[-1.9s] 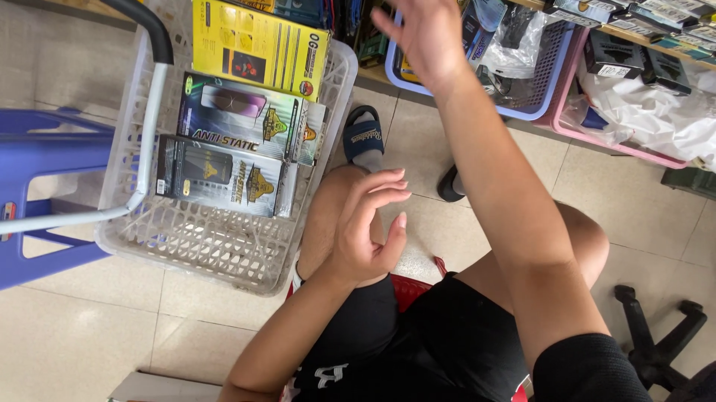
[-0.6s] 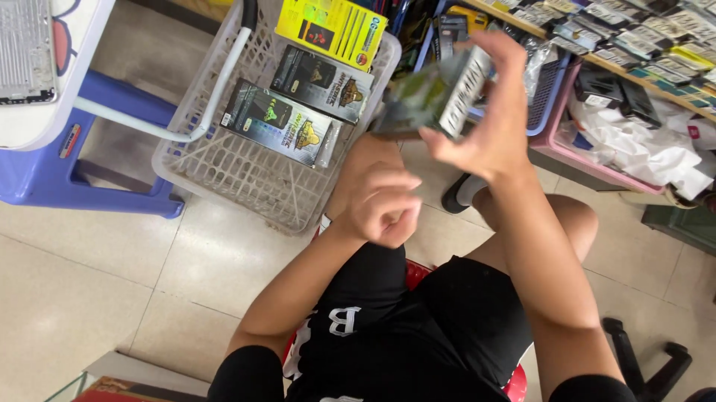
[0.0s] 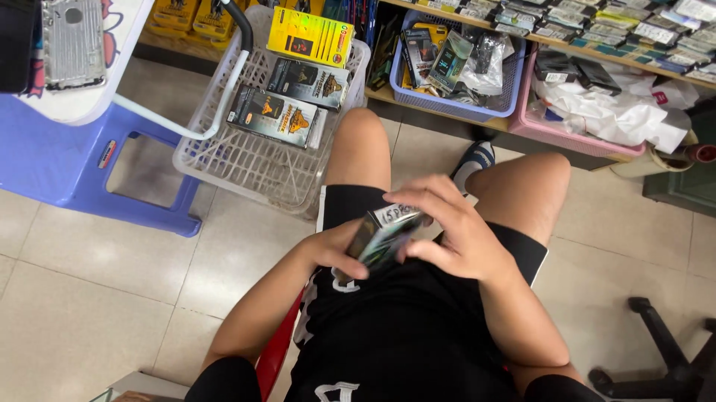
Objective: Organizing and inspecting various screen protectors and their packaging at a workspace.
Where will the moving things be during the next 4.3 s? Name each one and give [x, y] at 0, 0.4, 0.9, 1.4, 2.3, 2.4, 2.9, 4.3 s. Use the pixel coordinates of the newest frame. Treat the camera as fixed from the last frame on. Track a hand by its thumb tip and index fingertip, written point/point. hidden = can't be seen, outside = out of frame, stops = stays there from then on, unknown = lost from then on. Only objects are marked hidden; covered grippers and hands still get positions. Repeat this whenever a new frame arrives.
silver antistatic screen protector box: [386, 237] [370, 307] [362, 317] [365, 300] [386, 222] [383, 233] [355, 291] [352, 200]
stack of white-sleeved screen protectors: hidden hidden hidden hidden hidden hidden [414, 255] [375, 262]
left hand: [364, 277]/[406, 233] [335, 294]/[398, 296] [329, 296]/[384, 285] [337, 288]/[386, 279] [299, 211]/[364, 191] [348, 262]/[329, 174] [335, 313]/[282, 194] [314, 218]/[299, 179]
right hand: [400, 247]/[396, 197] [410, 280]/[395, 258] [405, 302]/[392, 277] [412, 275]/[398, 255] [451, 201]/[447, 193] [439, 206]/[433, 204] [428, 233]/[405, 207] [388, 250]/[397, 221]

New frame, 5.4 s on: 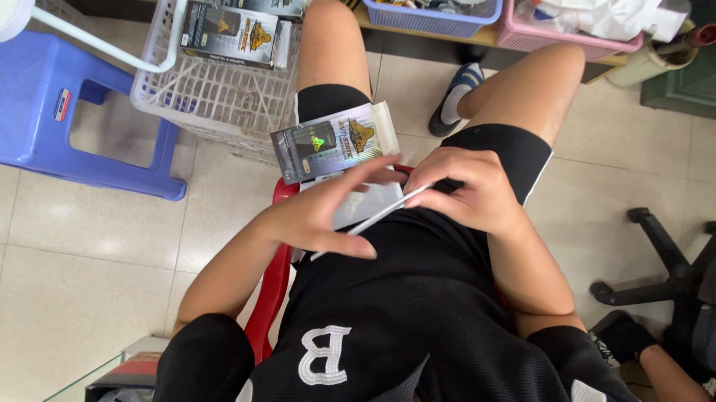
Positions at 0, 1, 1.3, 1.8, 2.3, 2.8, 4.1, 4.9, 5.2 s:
translucent white sleeve: [375, 219] [419, 208] [423, 207] [400, 211] [381, 141] [407, 185] [350, 79] [388, 108] [411, 117]
black screen protector with gold logo: hidden hidden hidden hidden [568, 108] [450, 200] [390, 130] [408, 168] [424, 180]
left hand: [369, 244]/[395, 161] [432, 243]/[463, 198] [429, 244]/[461, 180] [419, 241]/[440, 199] [394, 148]/[421, 139] [412, 180]/[467, 172] [342, 92]/[423, 88] [385, 118]/[436, 132] [408, 132]/[457, 169]
right hand: [407, 201]/[418, 185] [469, 188]/[481, 184] [468, 201]/[475, 198] [462, 198]/[474, 183] [672, 124]/[670, 123] [477, 136]/[478, 137] [362, 271]/[340, 207] [451, 225]/[406, 134] [504, 154]/[454, 73]

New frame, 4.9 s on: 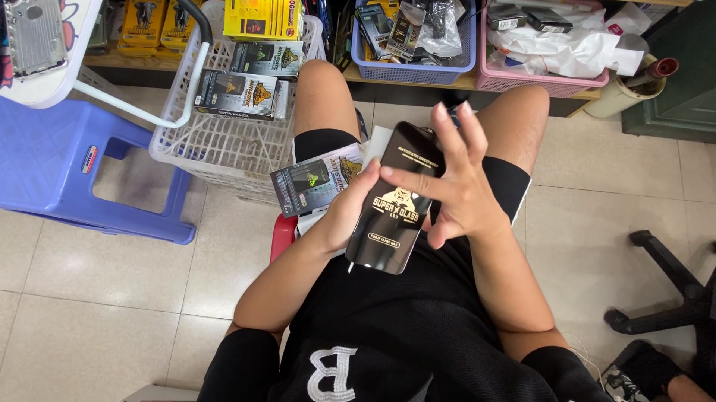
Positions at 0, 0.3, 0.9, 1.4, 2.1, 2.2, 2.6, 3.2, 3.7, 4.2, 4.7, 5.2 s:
silver antistatic screen protector box: [317, 180] [317, 180] [317, 180] [317, 180] [317, 180] [317, 180] [317, 180] [317, 180] [317, 180] [346, 164] [346, 157] [342, 132]
translucent white sleeve: [376, 151] [394, 157] [386, 194] [404, 197] [400, 191] [400, 190] [398, 190] [406, 187] [402, 171] [448, 132] [437, 131] [428, 151]
black screen protector with gold logo: [396, 201] [409, 210] [430, 215] [542, 171] [511, 177] [495, 184] [482, 187] hidden hidden hidden hidden hidden
left hand: [373, 159]/[419, 170] [392, 169]/[438, 200] [410, 197]/[418, 190] [401, 194]/[402, 182] [398, 189]/[396, 175] [394, 187]/[396, 173] [400, 188]/[401, 175] [409, 188]/[408, 171] [398, 177]/[394, 160] [374, 192]/[368, 125] [360, 188]/[364, 125] [367, 160]/[352, 102]
right hand: [433, 248]/[391, 171] [472, 184]/[429, 120] [442, 200]/[446, 177] [615, 178]/[662, 149] [578, 186]/[612, 176] [564, 188]/[601, 178] [552, 192]/[588, 179] [418, 209]/[434, 136] [435, 168]/[453, 154] [482, 133]/[500, 128] [474, 134]/[493, 133] [462, 173]/[503, 181]

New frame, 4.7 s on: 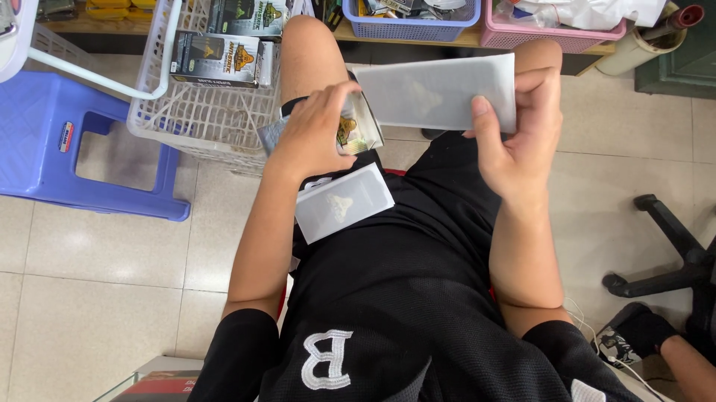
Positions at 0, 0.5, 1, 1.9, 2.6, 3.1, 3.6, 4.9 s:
silver antistatic screen protector box: [333, 128] [324, 100] [325, 110] [336, 114] [334, 113] [327, 118] [316, 130] [274, 152]
translucent white sleeve: [436, 95] [426, 119] [419, 115] [444, 119] [371, 105] hidden hidden hidden
translucent white sleeve: [343, 203] [343, 203] [343, 203] [343, 203] [343, 203] [335, 199] [353, 174] [401, 201]
left hand: [353, 160]/[355, 90] [359, 130]/[338, 63] [370, 138]/[366, 71] [378, 147]/[376, 81] [362, 151]/[355, 59] [345, 153]/[337, 59] [343, 160]/[321, 80] [401, 226]/[439, 166]
right hand: [478, 97]/[501, 96] [465, 144]/[511, 154] [444, 124]/[482, 128] [470, 133]/[510, 142] [399, 137]/[406, 100] [359, 207]/[369, 157] [384, 169]/[382, 143] [446, 167]/[453, 160]

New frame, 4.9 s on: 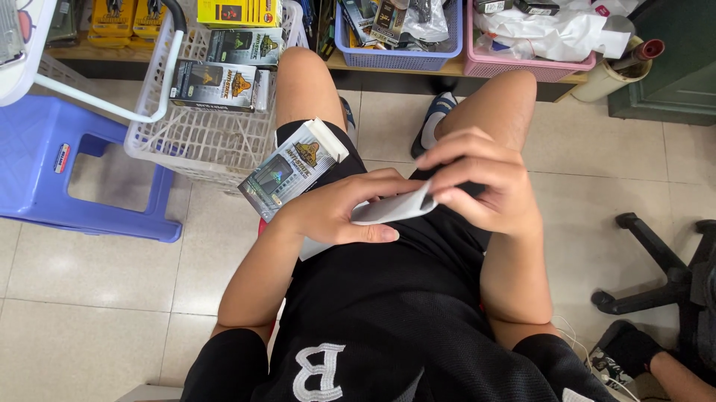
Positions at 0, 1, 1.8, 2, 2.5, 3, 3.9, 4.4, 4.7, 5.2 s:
translucent white sleeve: [394, 207] [346, 136] [316, 114] [295, 113] [324, 114] [367, 132] [382, 159] [382, 172] stops
black screen protector with gold logo: hidden [539, 137] [368, 147] [357, 144] [377, 153] [400, 179] [462, 159] [554, 159] [550, 154] [534, 153]
left hand: [394, 237]/[427, 182] [341, 166]/[384, 140] [321, 142]/[396, 144] [305, 134]/[383, 122] [331, 140]/[383, 143] [369, 155]/[415, 188] [371, 161]/[382, 148] [363, 170]/[381, 159] [371, 170]/[384, 158] [377, 170]/[385, 157]
right hand: [434, 182]/[440, 175] [628, 139]/[617, 128] [385, 239]/[390, 169] [358, 283]/[330, 227] [379, 269]/[346, 196] [437, 208]/[402, 125] [518, 132]/[527, 122] [649, 181]/[658, 148] [644, 173]/[647, 145] [611, 178]/[630, 149]

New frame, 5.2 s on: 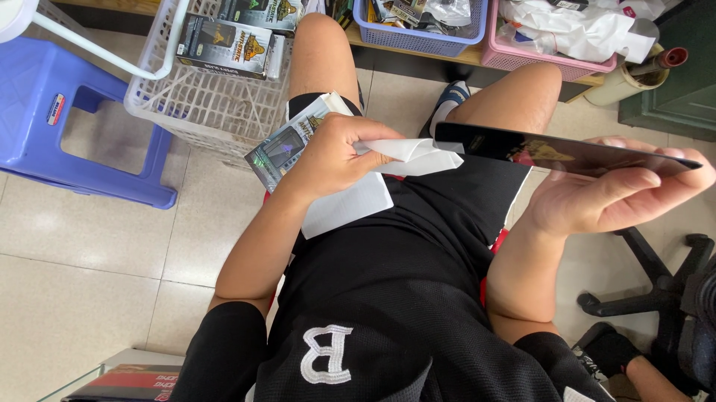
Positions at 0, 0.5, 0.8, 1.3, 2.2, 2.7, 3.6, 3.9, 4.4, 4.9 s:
silver antistatic screen protector box: [291, 142] [291, 142] [291, 142] [291, 142] [291, 142] [332, 112] [360, 110] [369, 112] [322, 118] [333, 119]
translucent white sleeve: [411, 156] [408, 152] [409, 153] [410, 159] [409, 136] [448, 97] [441, 132] [397, 109] hidden hidden
black screen protector with gold logo: [565, 153] [574, 153] [551, 160] [505, 152] hidden hidden hidden hidden hidden hidden
white-sleeved screen protector: [348, 204] [348, 204] [348, 204] [348, 204] [348, 204] [348, 204] [348, 204] [348, 204] [345, 198] [378, 173]
left hand: [396, 156]/[406, 143] [394, 153]/[406, 139] [397, 158]/[405, 144] [407, 160]/[409, 149] [398, 134]/[398, 115] [344, 146]/[339, 78] [394, 143]/[394, 72] [381, 149]/[385, 63] [335, 153]/[326, 63] [358, 151]/[341, 70]
right hand: [648, 186]/[669, 158] [669, 189]/[674, 158] [644, 184]/[653, 165] [578, 153]/[599, 140] [429, 143]/[448, 109] [486, 112]/[511, 104] [458, 155]/[498, 120] [412, 170]/[441, 103] [365, 200]/[377, 162] [406, 148]/[399, 132]

